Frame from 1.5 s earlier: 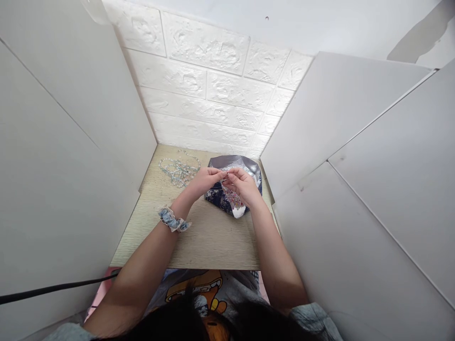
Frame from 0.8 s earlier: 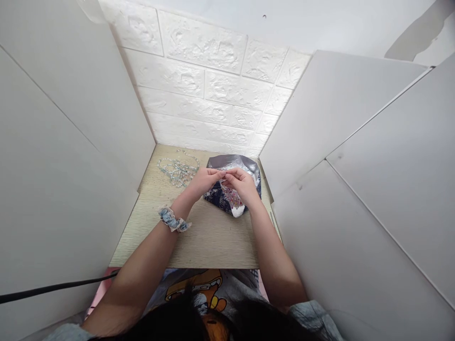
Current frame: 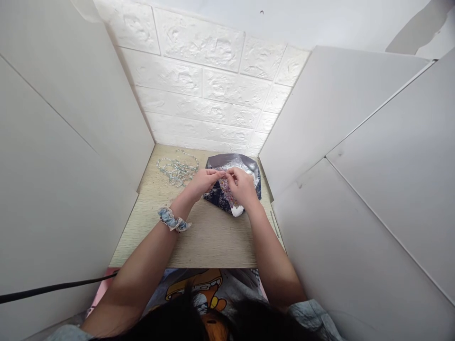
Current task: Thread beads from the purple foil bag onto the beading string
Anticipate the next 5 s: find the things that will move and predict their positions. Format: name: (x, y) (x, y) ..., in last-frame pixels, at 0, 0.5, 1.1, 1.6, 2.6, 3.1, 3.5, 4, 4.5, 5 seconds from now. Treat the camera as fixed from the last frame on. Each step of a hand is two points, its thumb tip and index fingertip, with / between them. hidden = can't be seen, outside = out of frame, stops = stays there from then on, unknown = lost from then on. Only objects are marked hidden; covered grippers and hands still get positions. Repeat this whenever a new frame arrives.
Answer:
thin beading string with threaded beads: (224, 173) (223, 172) (221, 172) (222, 173) (225, 174) (213, 165) (215, 167) stops
left hand: (227, 172)/(223, 181) (226, 171)/(217, 182) (225, 170)/(213, 182) (227, 171)/(223, 182) (220, 176)/(214, 183) (212, 162)/(215, 169) unknown
right hand: (228, 175)/(225, 178) (229, 174)/(225, 174) (225, 176)/(220, 176) (226, 176)/(221, 177) (231, 174)/(227, 176) (226, 181)/(223, 182) (222, 183)/(221, 185) (221, 183)/(217, 183) (228, 183)/(224, 184) (240, 179)/(233, 178)

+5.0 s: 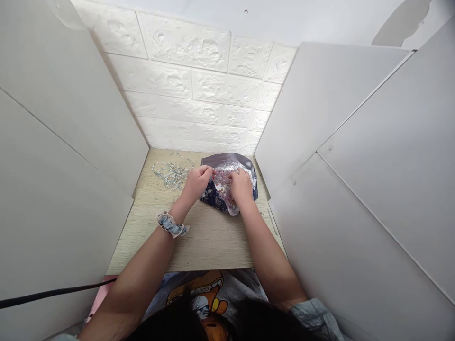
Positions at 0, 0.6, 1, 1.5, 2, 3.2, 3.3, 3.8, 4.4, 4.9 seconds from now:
left hand: (211, 170)/(216, 177) (215, 171)/(218, 177) (215, 171)/(219, 177) (207, 169)/(208, 176) (211, 170)/(214, 176) (217, 171)/(214, 164) (218, 171)/(214, 166) (218, 171)/(218, 174) stops
right hand: (235, 180)/(229, 179) (231, 180)/(225, 179) (226, 181)/(224, 181) (226, 178)/(223, 176) (223, 180)/(219, 178) (224, 175)/(222, 179) (225, 172)/(223, 176) (223, 171)/(221, 171) (220, 174)/(222, 172) (220, 174)/(223, 172)

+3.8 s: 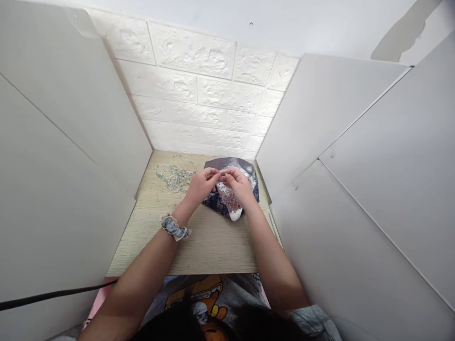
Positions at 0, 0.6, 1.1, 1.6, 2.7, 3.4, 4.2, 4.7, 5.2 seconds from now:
thin beading string with threaded beads: (220, 174) (221, 175) (221, 175) (221, 176) (222, 179) (222, 168) (212, 162) (196, 167) (227, 181)
left hand: (221, 175)/(221, 177) (221, 176)/(223, 177) (221, 177)/(223, 178) (223, 177)/(223, 179) (224, 181)/(226, 187) (201, 168)/(202, 177) (192, 159)/(195, 162) (196, 167)/(198, 168) (187, 178)/(190, 173)
right hand: (226, 174)/(224, 174) (223, 177)/(225, 175) (223, 177)/(226, 175) (222, 179)/(225, 177) (227, 174)/(226, 178) (267, 165)/(263, 170) (277, 159)/(271, 163) unknown

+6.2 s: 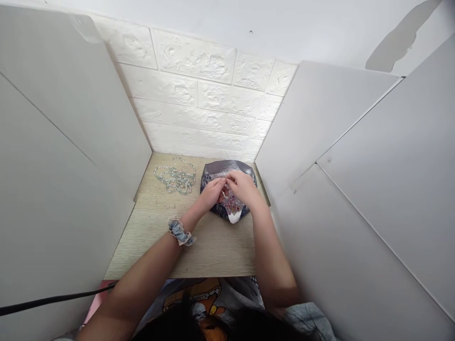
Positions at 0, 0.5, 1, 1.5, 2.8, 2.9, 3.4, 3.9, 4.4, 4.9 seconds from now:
thin beading string with threaded beads: (225, 181) (238, 187) (235, 181) (217, 178) (222, 178) (222, 178) (222, 178) (220, 176) (211, 175) (198, 171)
left hand: (226, 179)/(227, 188) (241, 194)/(242, 199) (227, 182)/(236, 188) (220, 177)/(219, 182) (222, 177)/(223, 183) (223, 178)/(225, 182) (225, 179)/(226, 181) (220, 176)/(222, 179) (212, 178)/(212, 179) (197, 172)/(199, 174)
right hand: (229, 181)/(226, 186) (241, 179)/(238, 183) (239, 181)/(236, 183) (234, 185)/(231, 186) (231, 177)/(228, 183) (231, 174)/(228, 181) (225, 178)/(226, 178) (228, 178)/(227, 180) (244, 187)/(239, 187) (251, 187)/(250, 184)

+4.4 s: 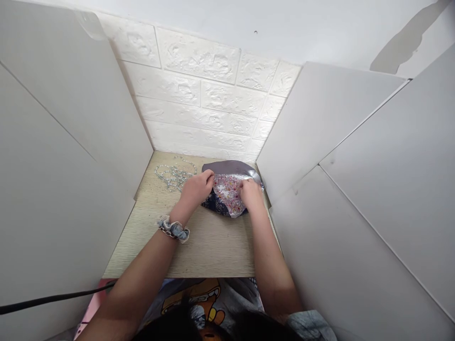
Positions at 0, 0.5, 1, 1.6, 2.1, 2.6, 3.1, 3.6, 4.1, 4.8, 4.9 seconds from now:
thin beading string with threaded beads: (213, 174) (199, 171) (202, 171) (202, 172) (201, 172) (202, 171) (202, 171) (201, 171) (202, 172) stops
left hand: (213, 178)/(213, 179) (198, 171)/(200, 173) (203, 173)/(204, 178) stops
right hand: (245, 187)/(240, 187) (252, 187)/(251, 184) (224, 176)/(228, 177) (216, 193)/(208, 198) (240, 186)/(235, 184) (228, 184)/(231, 200) (242, 174)/(240, 175) (249, 171)/(244, 181) (242, 184)/(237, 182) (213, 184)/(209, 185) (212, 185)/(209, 187)

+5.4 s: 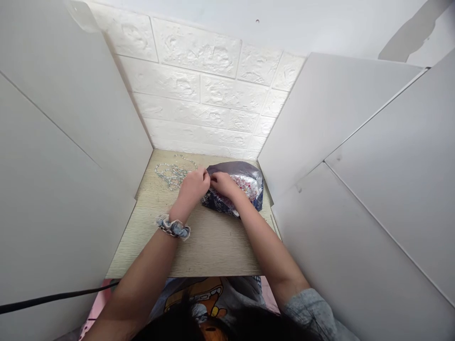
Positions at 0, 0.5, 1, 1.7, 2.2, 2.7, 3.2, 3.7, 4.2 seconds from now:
thin beading string with threaded beads: (208, 173) (222, 173) (224, 174) (225, 174) (224, 175) (223, 175) (222, 177) (224, 178) (225, 175)
left hand: (206, 175)/(208, 177) (224, 174)/(225, 177) (226, 175)/(227, 177) (227, 176)/(227, 179) stops
right hand: (212, 181)/(210, 184) (231, 170)/(230, 174) (227, 174)/(228, 173) (227, 176)/(229, 174) (226, 177)/(228, 175) (225, 178)/(227, 176) (225, 178)/(223, 178) (227, 178)/(225, 181) (228, 176)/(225, 179)

